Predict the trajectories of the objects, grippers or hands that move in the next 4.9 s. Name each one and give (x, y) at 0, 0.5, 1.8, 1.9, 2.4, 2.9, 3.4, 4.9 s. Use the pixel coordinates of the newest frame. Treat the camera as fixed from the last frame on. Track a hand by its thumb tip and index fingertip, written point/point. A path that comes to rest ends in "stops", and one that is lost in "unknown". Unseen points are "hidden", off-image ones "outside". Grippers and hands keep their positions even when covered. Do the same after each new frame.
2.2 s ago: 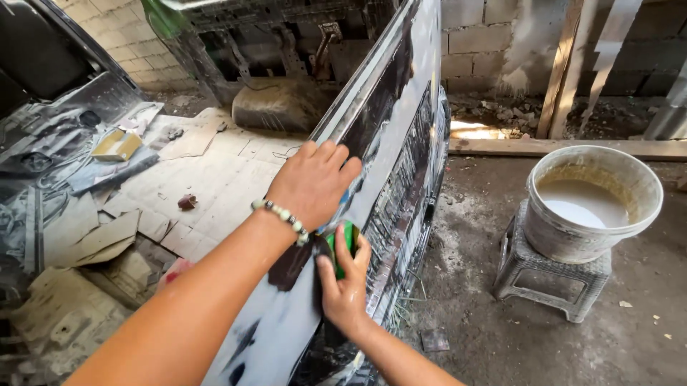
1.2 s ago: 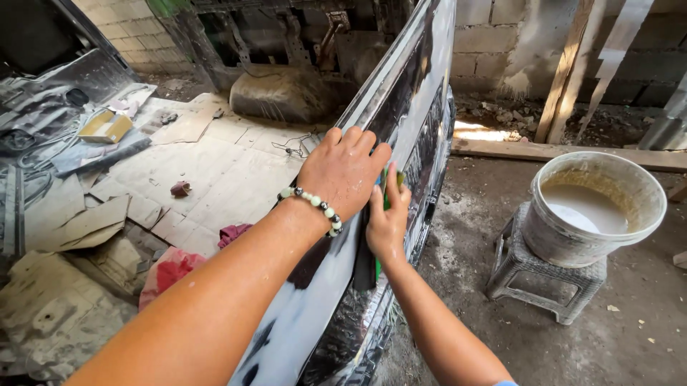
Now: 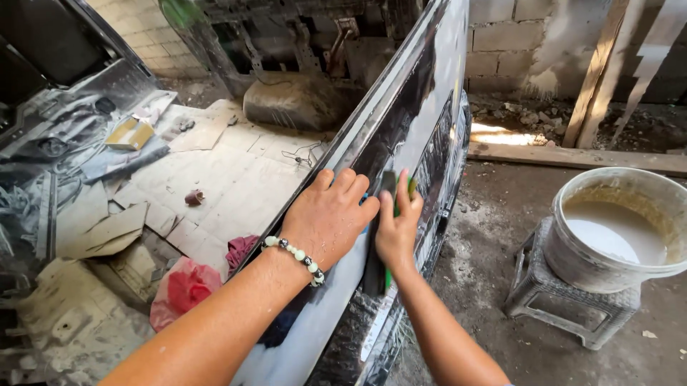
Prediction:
green sanding block wrapped in black sandpaper: (383, 228) (361, 281) (348, 310) (312, 366) (342, 328) (305, 377) (343, 320) outside
blue cloth: (365, 219) (368, 228) (322, 318) (322, 316) (325, 308) (327, 299) (326, 303) (327, 287)
left hand: (358, 216)/(358, 212) (360, 214)/(361, 208) (315, 308)/(319, 290) (317, 307)/(321, 288) (318, 301)/(324, 283) (315, 298)/(322, 284) (314, 298)/(322, 281) (324, 297)/(332, 271)
right hand: (378, 211)/(398, 185) (363, 251)/(384, 219) (326, 319)/(353, 278) (316, 351)/(341, 308) (319, 325)/(345, 282) (310, 353)/(339, 311) (328, 309)/(358, 272) (281, 368)/(304, 325)

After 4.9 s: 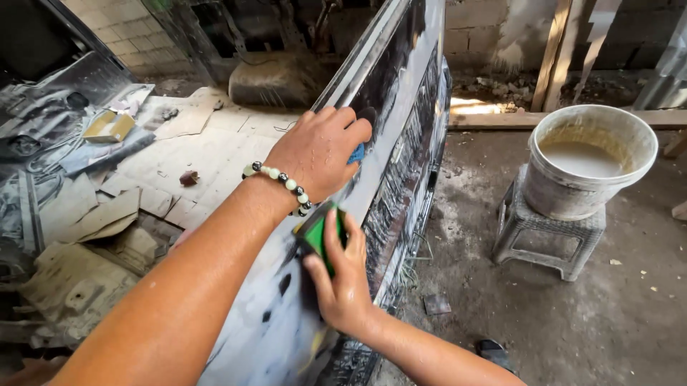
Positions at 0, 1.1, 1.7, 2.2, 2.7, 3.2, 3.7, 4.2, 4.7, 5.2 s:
green sanding block wrapped in black sandpaper: (321, 252) (360, 216) (356, 230) (376, 188) (368, 200) (383, 169) (381, 176) (392, 126) (385, 148) (414, 180)
blue cloth: (356, 153) (355, 172) (353, 184) (358, 180) (357, 174) (359, 162) (378, 150) (378, 146) (378, 142) (399, 89)
left hand: (354, 163)/(360, 139) (353, 182)/(353, 163) (351, 187)/(350, 171) (352, 189)/(353, 168) (352, 186)/(355, 165) (358, 174)/(360, 148) (374, 146)/(375, 127) (372, 134)/(370, 128) (374, 136)/(373, 123) (395, 83)/(396, 68)
right hand: (319, 235)/(337, 197) (344, 218)/(366, 184) (352, 209)/(372, 175) (370, 167)/(389, 137) (359, 195)/(377, 160) (374, 160)/(391, 131) (372, 168)/(388, 135) (385, 111)/(401, 85) (383, 126)/(400, 97) (405, 152)/(411, 127)

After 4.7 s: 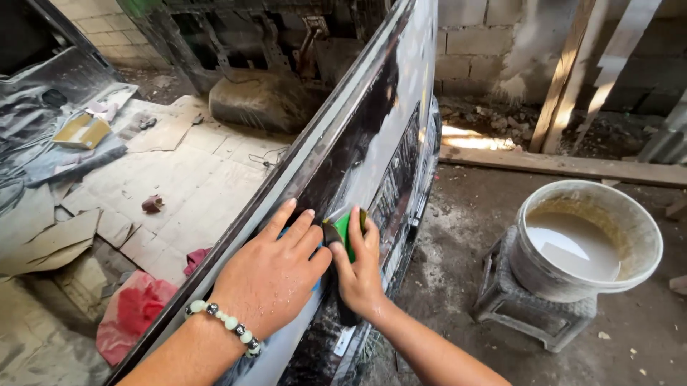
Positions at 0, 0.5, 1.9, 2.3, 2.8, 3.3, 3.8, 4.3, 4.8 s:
green sanding block wrapped in black sandpaper: (342, 257) (377, 294) outside (378, 375) (422, 355) outside outside (442, 340) (567, 249)
blue cloth: (318, 283) (364, 187) outside (338, 290) (375, 214) outside outside (458, 287) (557, 207)
left hand: (313, 275)/(315, 255) (359, 182)/(362, 162) outside/(252, 352) (327, 273)/(326, 233) (373, 203)/(379, 176) (308, 375)/(318, 327) outside (468, 284)/(456, 291) (548, 202)/(529, 197)
right hand: (343, 229)/(366, 194) (369, 259)/(381, 224) (346, 349)/(342, 317) (379, 321)/(374, 293) (421, 303)/(409, 285) (369, 332)/(352, 322) (358, 360)/(343, 380) (433, 284)/(422, 289) (558, 206)/(542, 211)

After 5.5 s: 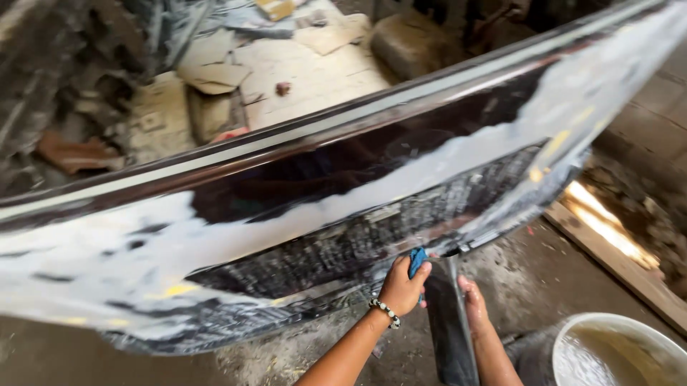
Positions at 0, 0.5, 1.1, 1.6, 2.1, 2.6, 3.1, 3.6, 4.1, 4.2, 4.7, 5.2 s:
green sanding block wrapped in black sandpaper: (449, 320) (356, 307) (325, 282) (352, 276) (325, 270) (345, 277) (410, 289) (435, 282) (460, 251) (476, 251) (493, 213) (501, 226)
blue cloth: (416, 261) (312, 255) (290, 248) (328, 240) (287, 241) (312, 245) (382, 248) (404, 244) (442, 209) (460, 212) (513, 176) (511, 184)
left hand: (427, 263)/(423, 264) (317, 265)/(308, 233) (294, 225)/(283, 189) (253, 237)/(255, 210) (216, 221)/(186, 191) (272, 232)/(264, 202) (378, 204)/(399, 172) (426, 185)/(453, 150) (417, 186)/(438, 153) (414, 189)/(437, 157) (446, 167)/(476, 137) (439, 179)/(461, 143)
right hand: (464, 275)/(433, 275) (367, 274)/(342, 257) (340, 252)/(320, 230) (374, 237)/(343, 225) (339, 239)/(315, 221) (359, 251)/(336, 228) (437, 261)/(398, 236) (466, 252)/(421, 227) (494, 222)/(461, 195) (503, 221)/(479, 193) (476, 219)/(503, 179) (489, 226)/(510, 188)

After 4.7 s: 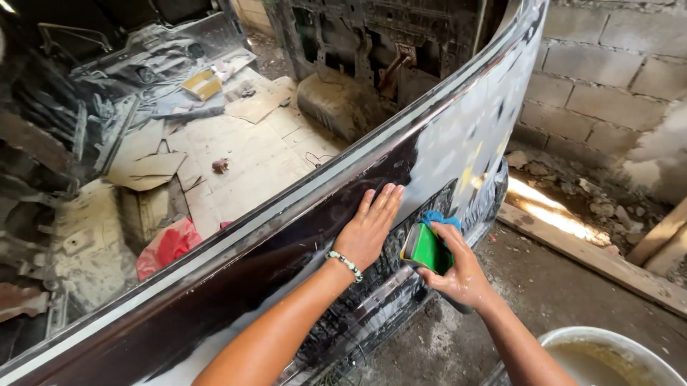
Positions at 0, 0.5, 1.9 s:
green sanding block wrapped in black sandpaper: (434, 261) (448, 267) (556, 351)
blue cloth: (440, 221) (444, 223) (516, 298)
left hand: (380, 225)/(397, 193) (377, 238)/(386, 201) (506, 311)/(508, 304)
right hand: (421, 271)/(433, 225) (437, 271)/(444, 227) (567, 336)/(557, 290)

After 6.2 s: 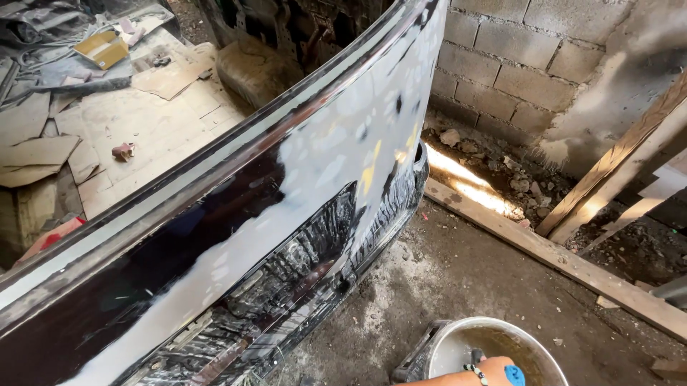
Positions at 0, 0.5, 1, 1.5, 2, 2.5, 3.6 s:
green sanding block wrapped in black sandpaper: hidden hidden (494, 364) (294, 285) (224, 235) (180, 259) (188, 237)
blue cloth: (514, 375) (491, 351) (448, 329) (229, 227) (124, 265) (98, 260) (117, 210)
left hand: outside/(519, 371) (511, 357)/(489, 340) (472, 308)/(465, 321) (209, 242)/(225, 221) (103, 264)/(122, 248) (77, 255)/(101, 237) (106, 226)/(121, 211)

